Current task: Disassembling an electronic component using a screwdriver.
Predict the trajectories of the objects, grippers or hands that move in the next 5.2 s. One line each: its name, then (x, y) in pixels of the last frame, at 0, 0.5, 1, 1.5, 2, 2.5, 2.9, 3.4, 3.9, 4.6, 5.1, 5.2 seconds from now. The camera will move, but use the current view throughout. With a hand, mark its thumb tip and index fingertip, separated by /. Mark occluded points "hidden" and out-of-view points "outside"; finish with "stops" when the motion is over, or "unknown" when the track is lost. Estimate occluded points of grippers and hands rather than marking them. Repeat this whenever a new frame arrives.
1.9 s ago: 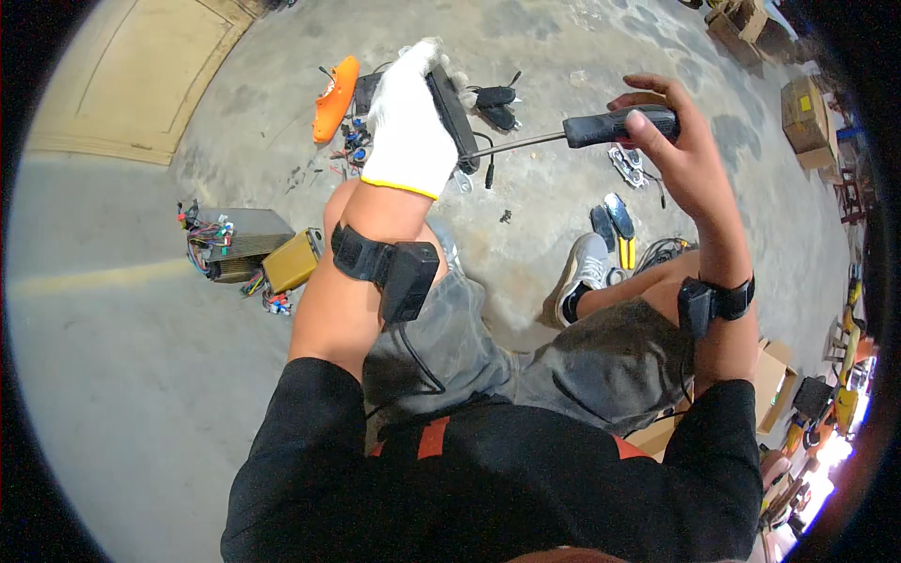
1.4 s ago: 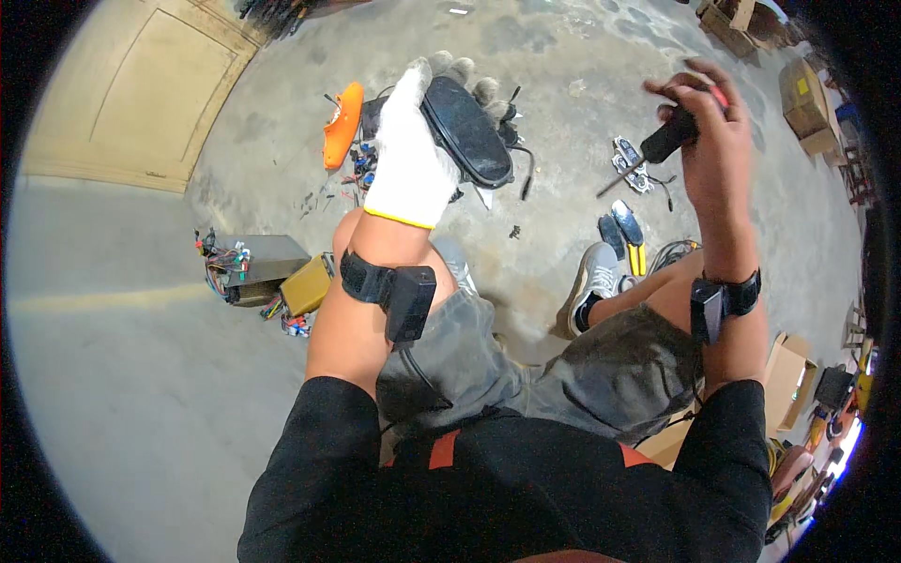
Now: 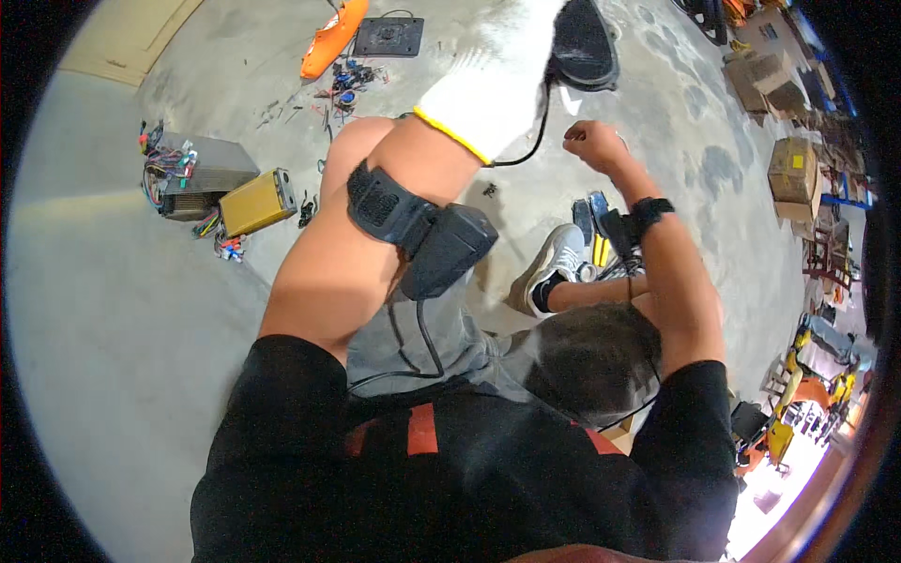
black oval electronic display unit with cable: (579, 38) (525, 14) (496, 10) (516, 15) (565, 20) (598, 20) (603, 24) (615, 30) (602, 30) (587, 41) (543, 39) (539, 39)
screwdriver with black and red handle: hidden hidden hidden (590, 121) (642, 160) (645, 163) (641, 171) (638, 173) (641, 176) (659, 165) (727, 113) (726, 119)
left hand: outside/(583, 3) outside outside outside outside (628, 0)/outside (635, 9)/(625, 5) (646, 18)/(640, 18) (627, 19)/(630, 17) (611, 52)/(625, 54) (575, 42)/(591, 53) (570, 41)/(589, 53)
right hand: (568, 145)/(572, 140) (499, 189)/(507, 184) (496, 190)/(502, 190) (563, 74)/(567, 74) (640, 98)/(634, 95) (637, 109)/(633, 103) (638, 110)/(633, 106) (640, 108)/(635, 104) (638, 105)/(627, 103) (634, 112)/(637, 119) (766, 118)/(784, 117) (777, 125)/(785, 122)

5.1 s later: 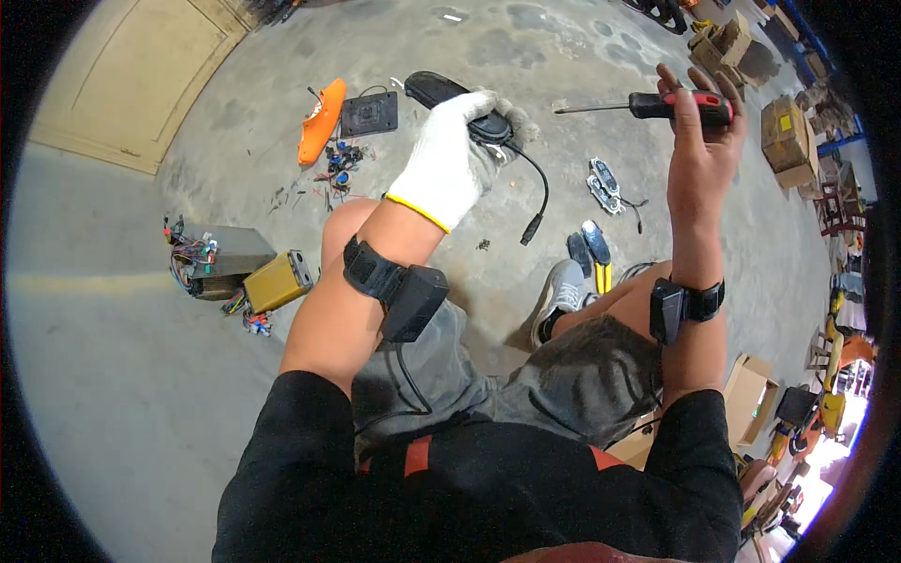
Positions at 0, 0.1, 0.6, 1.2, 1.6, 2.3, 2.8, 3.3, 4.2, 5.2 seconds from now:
black oval electronic display unit with cable: (458, 104) (455, 105) (465, 106) (466, 109) (471, 111) (467, 112) (477, 117) (472, 116) (466, 117) (456, 118)
screwdriver with black and red handle: (648, 106) (648, 112) (631, 116) (620, 118) (617, 126) (612, 131) (614, 134) (607, 139) (597, 143) (582, 151)
left hand: (487, 96)/(503, 102) (482, 96)/(502, 101) (489, 100)/(512, 110) (489, 104)/(512, 117) (485, 99)/(495, 108) (479, 98)/(492, 106) (488, 108)/(499, 118) (478, 98)/(488, 109) (474, 99)/(481, 108) (467, 99)/(470, 104)
right hand: (685, 92)/(711, 79) (699, 93)/(715, 83) (681, 93)/(698, 85) (675, 98)/(691, 73) (674, 97)/(675, 73) (666, 119)/(669, 85) (665, 97)/(659, 89) (654, 108)/(652, 104) (640, 118)/(644, 96) (622, 126)/(623, 126)

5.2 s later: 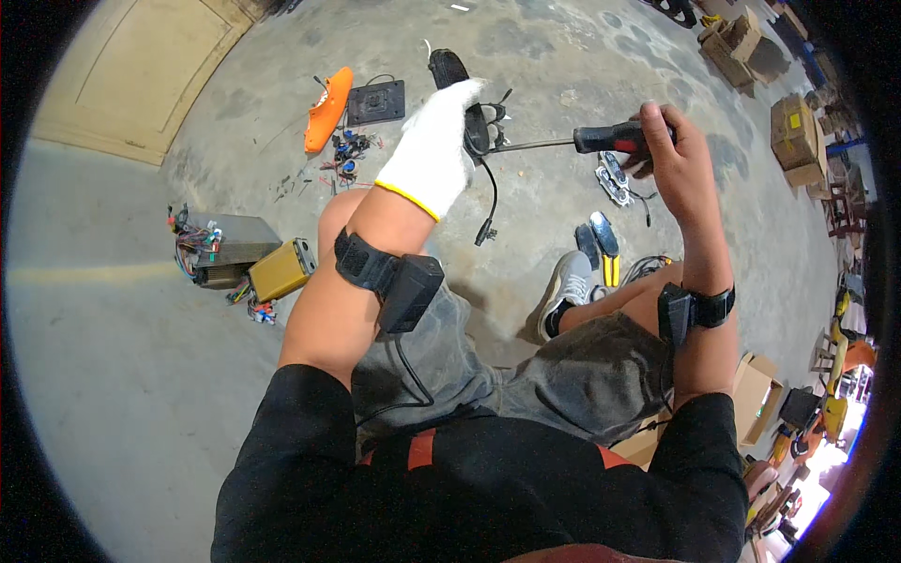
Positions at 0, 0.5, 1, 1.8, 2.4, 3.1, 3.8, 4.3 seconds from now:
right hand: (634, 115)/(635, 115) (635, 113)/(635, 113) (645, 105)/(636, 106) (633, 115)/(636, 112) (633, 119)/(636, 103) (631, 118)/(628, 103) (627, 126)/(631, 117) (622, 149)/(623, 113)

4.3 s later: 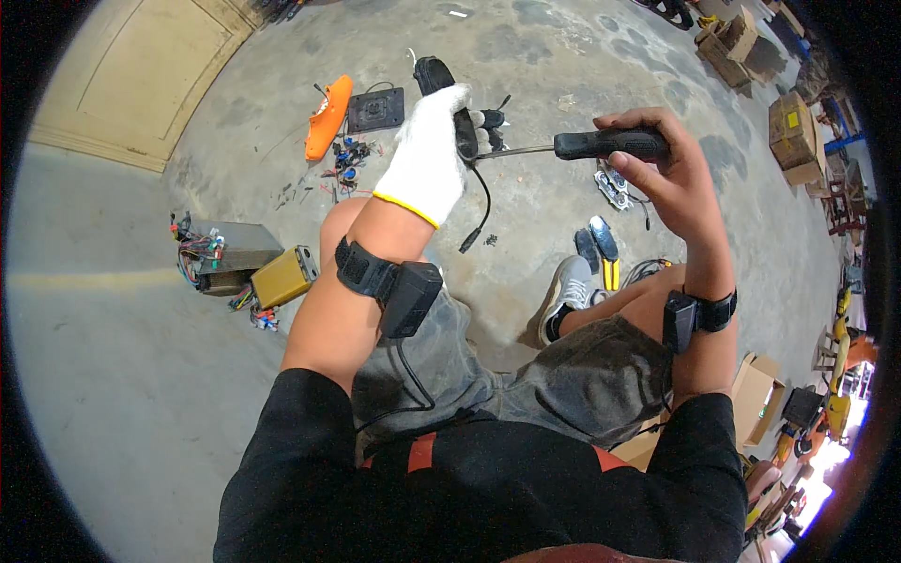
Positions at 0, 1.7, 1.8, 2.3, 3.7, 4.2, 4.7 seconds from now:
black oval electronic display unit with cable: (452, 110) (449, 103) (445, 103) (431, 96) (415, 73) (394, 94) (394, 101)
screwdriver with black and red handle: (576, 145) (577, 160) (571, 160) (562, 154) (548, 139) (600, 115) hidden
left hand: (460, 89)/(467, 95) (468, 85)/(474, 100) (463, 85)/(470, 98) (449, 83)/(457, 93) (429, 63)/(437, 76) (398, 69)/(413, 79) (382, 74)/(397, 77)
right hand: (616, 153)/(617, 118) (600, 177)/(612, 148) (597, 169)/(609, 148) (586, 146)/(595, 143) (591, 134)/(592, 114) (639, 75)/(634, 73) (490, 247)/(493, 233)

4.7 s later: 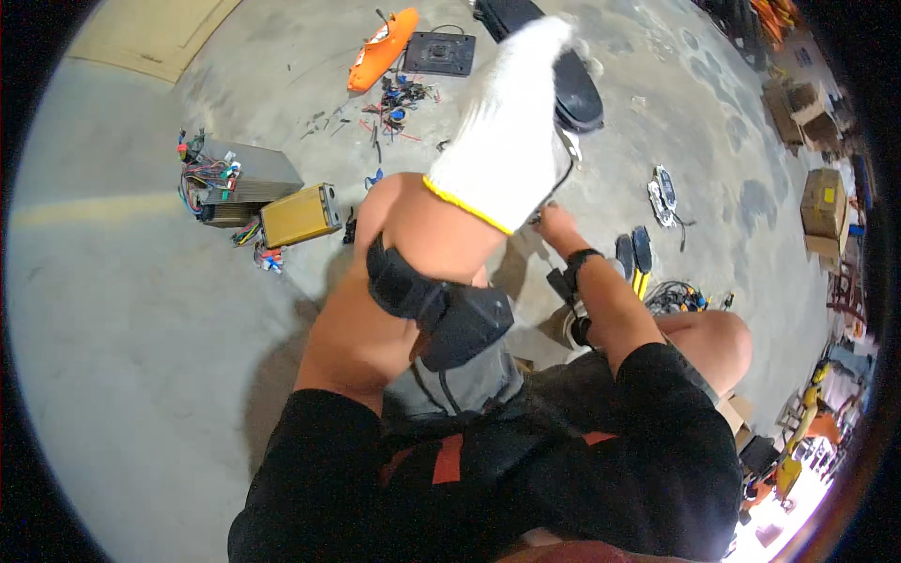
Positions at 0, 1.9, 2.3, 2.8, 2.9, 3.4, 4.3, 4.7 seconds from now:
black oval electronic display unit with cable: (552, 63) (707, 137) (699, 132) (699, 133) (701, 135) (685, 134) (641, 134) (619, 115)
screwdriver with black and red handle: hidden (704, 259) (699, 256) (696, 260) (696, 261) (705, 272) (736, 199) (747, 195)
left hand: (551, 27)/(564, 38) (748, 165)/(714, 112) (743, 159)/(706, 113) (739, 161)/(704, 118) (741, 166)/(706, 120) (721, 148)/(697, 146) (664, 106)/(661, 126) (635, 81)/(645, 108)
right hand: (534, 227)/(539, 213) (710, 191)/(713, 182) (703, 185)/(706, 177) (701, 186)/(705, 183) (700, 186)/(706, 183) (690, 182)/(706, 188) (814, 190)/(802, 196) (784, 204)/(818, 165)

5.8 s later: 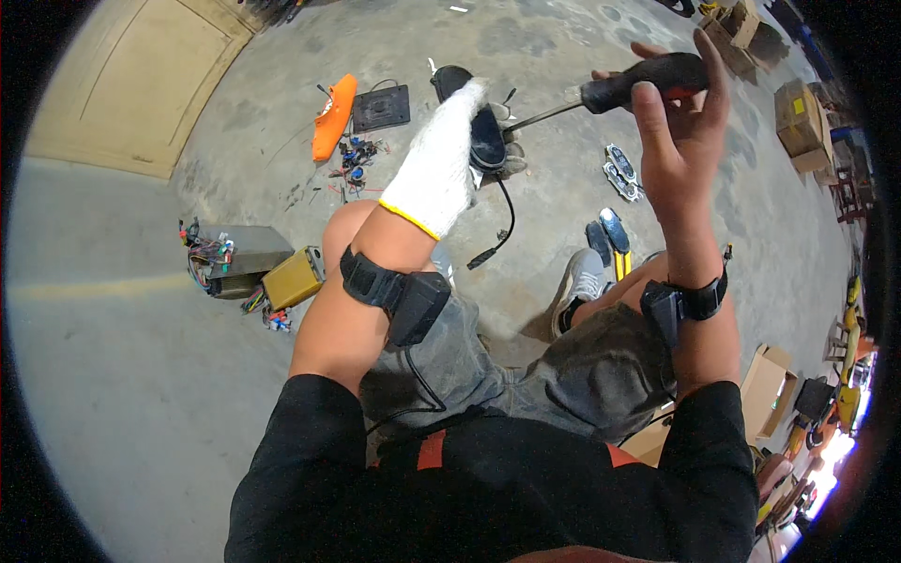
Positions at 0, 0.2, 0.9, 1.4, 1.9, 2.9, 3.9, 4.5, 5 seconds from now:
black oval electronic display unit with cable: (473, 117) (474, 117) (485, 123) (485, 126) (484, 126) (455, 110) (451, 109) (455, 114) (459, 116)
screwdriver with black and red handle: (602, 96) (603, 95) (611, 98) (606, 98) (607, 106) (587, 112) (589, 117) (590, 121) (590, 128)
left hand: (478, 85)/(493, 103) (479, 83)/(495, 105) (490, 90)/(503, 113) (498, 92)/(504, 116) (490, 92)/(502, 113) (460, 79)/(467, 93) (455, 75)/(468, 91) (465, 79)/(474, 97) (472, 82)/(479, 96)
right hand: (649, 86)/(689, 35) (672, 80)/(682, 36) (677, 82)/(689, 31) (677, 78)/(686, 33) (667, 83)/(679, 36) (640, 108)/(640, 76) (647, 109)/(644, 77) (638, 108)/(646, 82) (641, 102)/(645, 76)

